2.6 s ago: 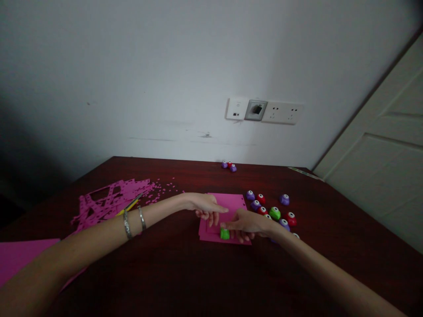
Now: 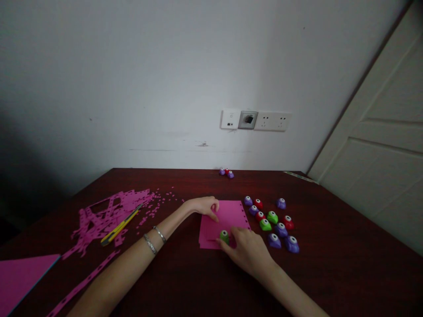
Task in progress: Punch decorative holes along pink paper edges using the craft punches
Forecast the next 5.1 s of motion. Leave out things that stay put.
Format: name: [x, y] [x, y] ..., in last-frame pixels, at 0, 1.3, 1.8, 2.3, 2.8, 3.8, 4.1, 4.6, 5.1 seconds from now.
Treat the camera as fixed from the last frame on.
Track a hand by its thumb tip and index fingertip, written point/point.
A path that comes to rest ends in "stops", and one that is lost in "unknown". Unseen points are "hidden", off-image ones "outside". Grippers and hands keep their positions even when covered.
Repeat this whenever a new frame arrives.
green craft punch: [224, 237] [294, 203] [296, 213] stops
left hand: [218, 224]/[216, 213] [218, 223]/[215, 212] [219, 223]/[216, 212] [219, 223]/[216, 213] [218, 223]/[217, 213] [224, 174]/[220, 173] [225, 174]/[219, 172] [223, 173]/[219, 173] [224, 178]/[221, 178]
right hand: [221, 238]/[232, 242] [288, 202]/[296, 212] [291, 213]/[298, 220] [262, 209]/[262, 210] [235, 235]/[229, 236] stops

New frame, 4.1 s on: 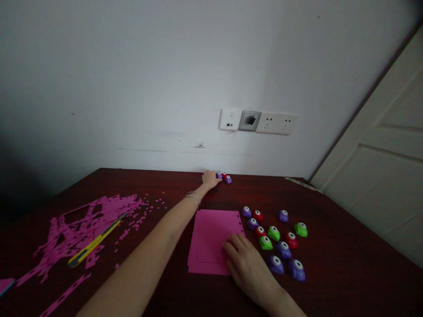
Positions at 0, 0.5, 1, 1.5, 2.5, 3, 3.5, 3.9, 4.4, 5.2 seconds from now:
purple craft punch: [219, 175] [218, 176] [218, 182] [216, 207] [221, 225] [231, 247] [231, 250] stops
pink paper sheet with punched edges: [219, 234] [219, 234] [219, 234] [219, 234] [219, 234] [219, 234] [220, 235] [221, 234] [223, 224] [222, 214]
left hand: [222, 180]/[216, 177] [220, 178]/[216, 178] [220, 186]/[217, 186] [216, 213]/[215, 206] [218, 230]/[219, 223] [203, 225]/[201, 209] [204, 229]/[204, 213] [205, 216]/[205, 212] [207, 209]/[203, 211] [203, 202]/[200, 204]
right hand: [232, 257]/[222, 254] [232, 258]/[222, 254] [231, 256]/[223, 254] [231, 255]/[223, 255] [219, 224]/[226, 236] [230, 246]/[235, 255] [231, 250]/[233, 258] [231, 251]/[233, 261] stops

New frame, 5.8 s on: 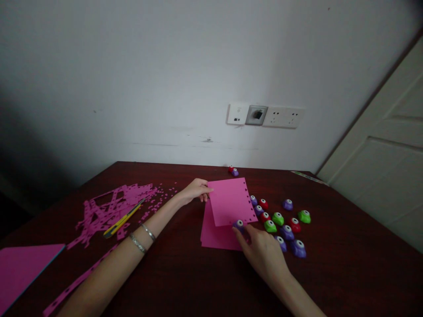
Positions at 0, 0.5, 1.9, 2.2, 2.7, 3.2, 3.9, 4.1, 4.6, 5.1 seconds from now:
purple craft punch: [239, 225] [240, 225] [228, 235] [229, 238] [227, 238] stops
pink paper sheet with punched edges: [231, 202] [231, 201] [233, 216] stops
left hand: [214, 191]/[211, 192] [214, 190]/[211, 191] [218, 202]/[215, 204] [217, 203]/[213, 205] [217, 203]/[213, 205] [218, 203]/[214, 205] [218, 195]/[210, 202] [224, 207]/[215, 212] [215, 227]/[216, 225] [218, 216]/[217, 218]
right hand: [237, 229]/[243, 238] [239, 229]/[244, 238] [229, 240]/[235, 243] [231, 247]/[237, 248] [231, 245]/[235, 249] [226, 243]/[233, 246] [233, 228]/[245, 244] [229, 230]/[241, 241] [232, 248]/[231, 239] [228, 236]/[235, 238]

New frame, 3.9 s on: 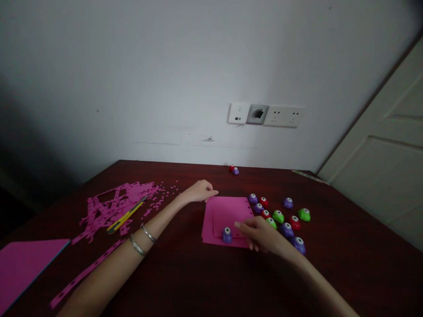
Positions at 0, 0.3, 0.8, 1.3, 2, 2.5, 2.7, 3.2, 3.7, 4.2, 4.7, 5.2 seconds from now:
purple craft punch: [227, 235] [227, 235] [227, 236] [226, 235] [226, 236] [226, 235] [225, 235] [226, 238] [225, 235] [224, 249] [263, 191] [266, 192]
left hand: [219, 193]/[211, 200] [225, 204]/[216, 209] [215, 223]/[216, 222] [219, 213]/[217, 215] [233, 230]/[219, 237] [233, 233]/[215, 235] [234, 232]/[215, 236] [223, 214]/[213, 212] [220, 220]/[210, 211] stops
right hand: [234, 225]/[245, 240] [230, 227]/[242, 237] [232, 244]/[231, 236] [228, 232]/[235, 235] [222, 229]/[236, 240] [219, 230]/[236, 239] [218, 230]/[237, 239] [223, 230]/[237, 240] [221, 236]/[233, 244] [223, 253]/[228, 256] [260, 190]/[267, 198] [264, 193]/[269, 202]

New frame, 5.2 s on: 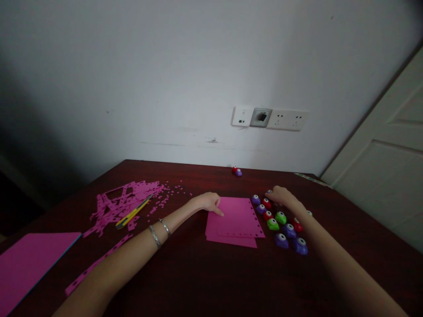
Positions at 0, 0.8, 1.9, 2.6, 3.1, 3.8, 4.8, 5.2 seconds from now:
purple craft punch: [239, 173] [239, 173] [239, 171] [239, 172] [237, 176] [234, 200] [237, 219] [236, 220]
left hand: [223, 217]/[215, 210] [223, 217]/[215, 210] [242, 176]/[237, 172] [241, 174]/[237, 172] [239, 181]/[236, 178] [232, 204]/[234, 200] [219, 206]/[217, 195] [220, 206]/[218, 197]
right hand: [267, 194]/[272, 203] [245, 225]/[243, 228] [248, 223]/[246, 227] [247, 224]/[246, 229] [251, 215]/[248, 220] [236, 202]/[237, 206] [236, 221]/[239, 227] [238, 223]/[240, 228]

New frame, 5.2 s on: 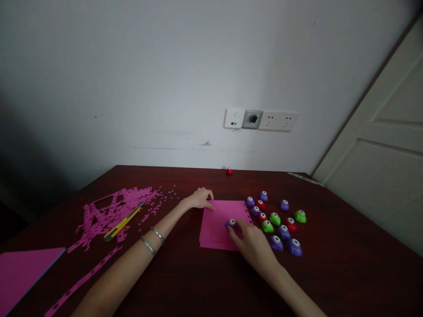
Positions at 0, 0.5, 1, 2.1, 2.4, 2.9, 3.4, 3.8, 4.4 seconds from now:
purple craft punch: [231, 225] [230, 227] [236, 219] [238, 222] [239, 223] [238, 225] [232, 230] [230, 234] [231, 236]
pink paper sheet with punched edges: [229, 218] [230, 218] [225, 193] [229, 198] [229, 199] [233, 203] [236, 208] [236, 211] [235, 212]
left hand: [214, 210]/[213, 201] [217, 202]/[213, 203] [206, 184]/[203, 185] [210, 188]/[207, 189] [211, 188]/[208, 189] [214, 191]/[211, 192] [217, 195]/[214, 196] [218, 197]/[215, 198] [217, 199]/[215, 199]
right hand: [232, 228]/[235, 233] [232, 230]/[233, 234] [236, 223]/[235, 225] [237, 224]/[241, 234] [239, 224]/[242, 234] [237, 226]/[241, 235] [233, 231]/[237, 239] [230, 235]/[235, 241] [230, 240]/[237, 245]

